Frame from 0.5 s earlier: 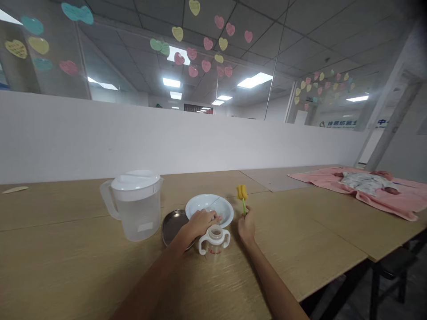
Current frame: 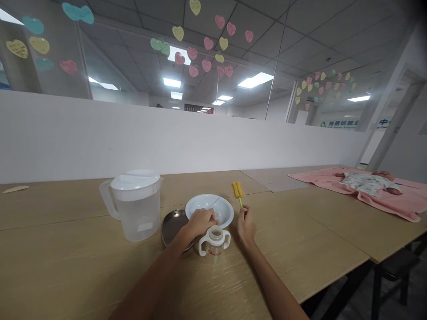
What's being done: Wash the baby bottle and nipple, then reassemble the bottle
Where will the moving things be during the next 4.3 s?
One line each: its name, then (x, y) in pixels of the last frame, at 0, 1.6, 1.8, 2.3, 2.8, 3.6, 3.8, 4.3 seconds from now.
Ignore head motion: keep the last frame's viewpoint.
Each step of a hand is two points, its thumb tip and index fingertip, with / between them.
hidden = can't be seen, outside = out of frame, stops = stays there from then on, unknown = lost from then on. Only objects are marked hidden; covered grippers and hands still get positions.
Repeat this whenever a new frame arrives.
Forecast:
yellow sponge bottle brush: (239, 195) (223, 200) (223, 200) (229, 193) (229, 193) (227, 196) (224, 198) (225, 205)
clear bottle straw with white weight: hidden (169, 219) (169, 223) (171, 232) stops
clear plastic bottle cap: hidden (212, 210) (212, 210) (212, 210) (210, 204) (207, 193) (207, 188) (215, 197)
left hand: (217, 223)/(214, 222) (178, 202)/(181, 205) unknown
right hand: (244, 209)/(242, 207) (233, 212)/(233, 217) (233, 212)/(232, 217) (239, 212)/(239, 207) (239, 212)/(238, 207) (238, 214)/(236, 210) (237, 216)/(232, 215) (239, 220)/(236, 217)

